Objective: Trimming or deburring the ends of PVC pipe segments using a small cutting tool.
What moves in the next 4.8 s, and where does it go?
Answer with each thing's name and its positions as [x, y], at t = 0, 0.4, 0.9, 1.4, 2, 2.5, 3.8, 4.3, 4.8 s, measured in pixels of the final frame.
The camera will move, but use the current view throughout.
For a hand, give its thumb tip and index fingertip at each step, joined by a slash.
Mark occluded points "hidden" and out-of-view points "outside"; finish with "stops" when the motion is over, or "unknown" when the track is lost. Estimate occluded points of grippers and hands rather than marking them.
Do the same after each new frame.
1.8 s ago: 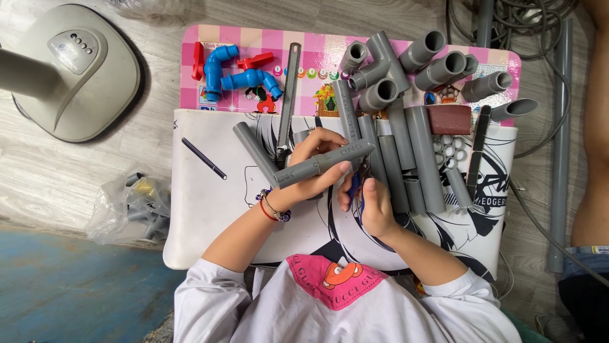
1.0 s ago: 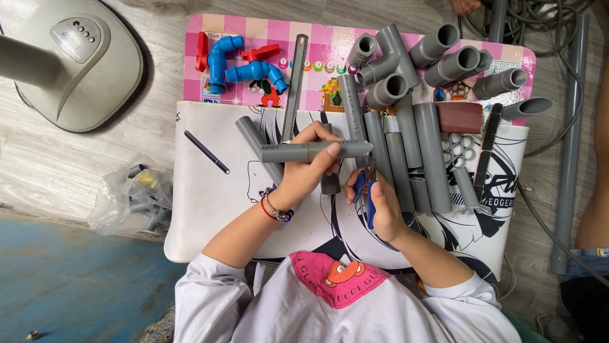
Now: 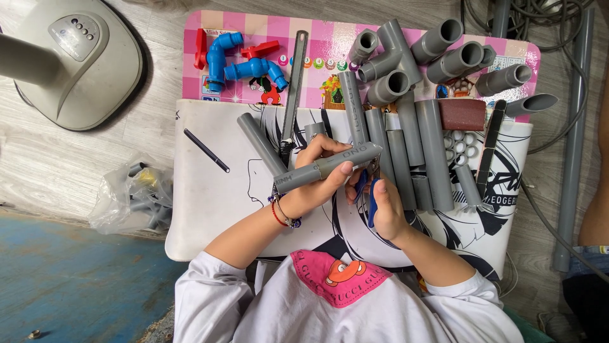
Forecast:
short grey PVC pipe: [319, 157] [319, 157] [319, 157] [325, 155] [347, 150] stops
left hand: [355, 162]/[355, 150] [352, 166]/[352, 151] [347, 161]/[348, 149] [358, 170]/[357, 155] [359, 164]/[357, 151] [347, 143]/[334, 140] [342, 155]/[344, 145] [345, 163]/[346, 151] [349, 166]/[347, 153]
right hand: [383, 179]/[350, 183] [386, 179]/[349, 190] [379, 179]/[349, 187] [381, 179]/[350, 182] [381, 178]/[352, 185] [369, 159]/[345, 188] [384, 180]/[349, 184] [381, 180]/[349, 186] [378, 180]/[349, 191]

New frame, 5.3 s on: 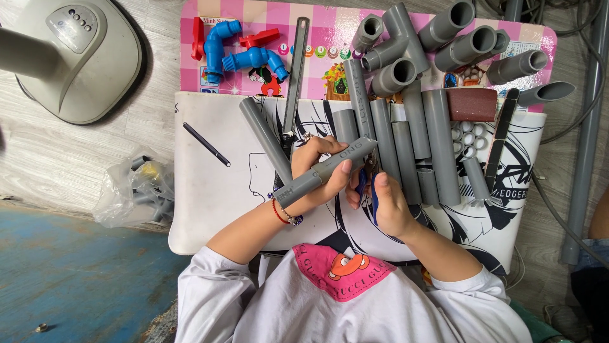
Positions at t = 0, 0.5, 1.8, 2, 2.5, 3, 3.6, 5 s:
grey PVC pipe with notched end: [325, 171] [326, 175] [326, 173] [326, 172] [307, 170] [311, 149] [322, 165] [321, 168]
blue-handled cutters: [369, 184] [367, 182] [370, 186] [370, 185] [354, 192] [367, 186] [369, 186] [357, 192]
left hand: [351, 159]/[346, 150] [354, 146]/[341, 153] [351, 165]/[349, 152] [351, 163]/[347, 152] [333, 157]/[322, 152] [332, 141]/[337, 124] [350, 158]/[353, 142] [344, 143]/[341, 141]
right hand: [387, 174]/[351, 188] [380, 153]/[356, 188] [386, 174]/[348, 186] [383, 175]/[350, 187] [362, 163]/[343, 201] [379, 184]/[344, 183] [384, 180]/[349, 180] [363, 159]/[344, 193]

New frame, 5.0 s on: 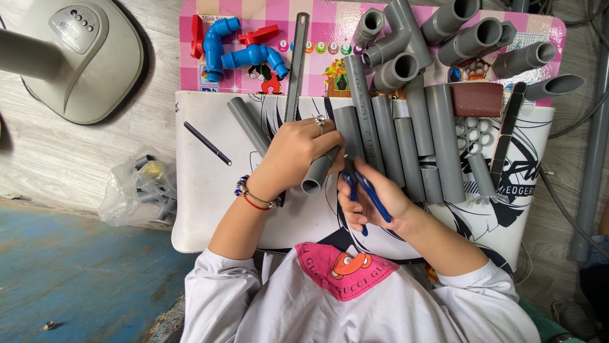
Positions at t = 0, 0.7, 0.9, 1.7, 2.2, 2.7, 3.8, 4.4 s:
grey PVC pipe with notched end: [322, 167] [324, 158] [327, 163] [328, 167] [331, 170] [337, 187] [358, 185] [326, 182]
blue-handled cutters: [360, 190] [374, 184] [371, 186] [371, 184] [369, 183] [361, 190] [346, 221] [367, 196]
left hand: [346, 141]/[342, 138] [357, 154]/[354, 133] [359, 159]/[354, 137] [364, 161]/[356, 140] [364, 150]/[352, 140] [355, 193]/[351, 153] [347, 169]/[351, 167] [363, 166]/[357, 158]
right hand: [366, 156]/[347, 191] [391, 178]/[353, 171] [378, 181]/[348, 171] [385, 174]/[350, 193] [385, 163]/[353, 186] [366, 162]/[356, 200] [331, 188]/[330, 207] [347, 194]/[343, 204]

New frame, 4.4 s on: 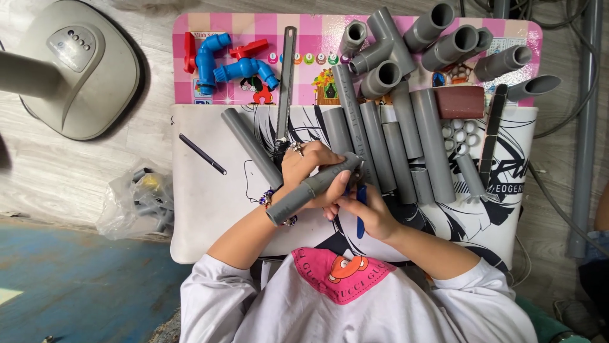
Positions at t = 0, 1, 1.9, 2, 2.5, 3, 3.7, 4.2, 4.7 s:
grey PVC pipe with notched end: [315, 188] [319, 203] [315, 204] [315, 204] [320, 196] [328, 178] [323, 176] [300, 147] [281, 131]
blue-handled cutters: [358, 200] [364, 206] [363, 202] [363, 202] [358, 197] [347, 218] [373, 179] [357, 169] [328, 185]
left hand: [349, 171]/[344, 164] [349, 192]/[346, 176] [346, 187]/[342, 174] [346, 187]/[340, 174] [342, 176]/[338, 164] [329, 174]/[322, 162] [338, 156]/[343, 160] [323, 136]/[320, 125] [284, 90]/[290, 109]
right hand: [337, 199]/[335, 208] [354, 205]/[350, 209] [351, 204]/[349, 217] [350, 205]/[348, 218] [345, 178]/[345, 212] [326, 195]/[332, 213] [353, 171]/[360, 184] [340, 165]/[347, 179] [307, 198]/[310, 183]

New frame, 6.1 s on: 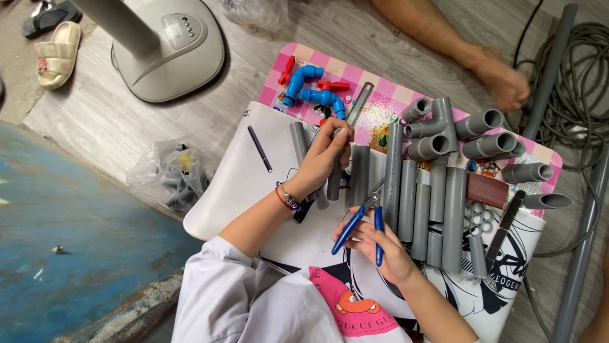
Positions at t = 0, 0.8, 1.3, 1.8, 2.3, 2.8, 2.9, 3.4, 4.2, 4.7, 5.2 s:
grey PVC pipe with notched end: [336, 164] [354, 191] [346, 199] [353, 198] [354, 202] [358, 202] [358, 202] [360, 203] [358, 183] [361, 182] [369, 192]
blue-handled cutters: [366, 221] [400, 215] [399, 212] [398, 210] [401, 210] [401, 209] [401, 210] [401, 209] [393, 209] [404, 211] [403, 208]
left hand: [345, 132]/[349, 133] [368, 176]/[386, 157] [371, 187]/[373, 178] [378, 184]/[376, 177] [378, 190]/[379, 182] [380, 188]/[380, 182] [380, 188]/[381, 181] [382, 189]/[381, 181] [379, 182]/[372, 167] [374, 169]/[376, 164] [383, 182]/[386, 180]
right hand: [367, 231]/[351, 211] [402, 227]/[392, 201] [404, 221]/[387, 204] [401, 218]/[390, 201] [403, 216]/[395, 200] [405, 216]/[392, 199] [404, 216]/[392, 200] [408, 217]/[391, 201] [403, 212]/[382, 216] [415, 215]/[390, 205] [408, 215]/[394, 199]

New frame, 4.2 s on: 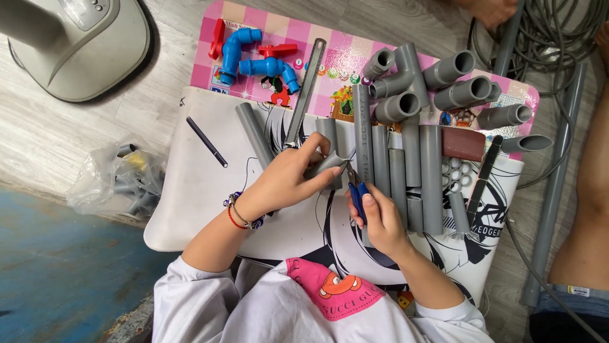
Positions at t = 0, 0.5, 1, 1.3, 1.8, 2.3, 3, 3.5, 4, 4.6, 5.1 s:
grey PVC pipe with notched end: [312, 175] [316, 174] [326, 183] [326, 184] [326, 184] [325, 183] [326, 174] [327, 171] [330, 178] stops
blue-handled cutters: [358, 191] [369, 192] [367, 191] [367, 190] [369, 189] [372, 190] [367, 185] [367, 189] [371, 188] stops
left hand: [335, 170]/[325, 154] [327, 156]/[330, 150] [339, 170]/[344, 166] [339, 173]/[343, 168] [339, 175]/[341, 171] [337, 173]/[339, 170] [344, 171]/[338, 159] [342, 166]/[336, 151] [342, 171]/[345, 166] stops
right hand: [368, 193]/[348, 200] [380, 196]/[354, 186] [372, 199]/[357, 181] [372, 199]/[356, 179] [372, 199]/[362, 179] [372, 198]/[363, 176] [375, 194]/[360, 186] [374, 196]/[357, 186] [375, 196]/[363, 179] [375, 195]/[365, 175] [375, 193]/[365, 174]

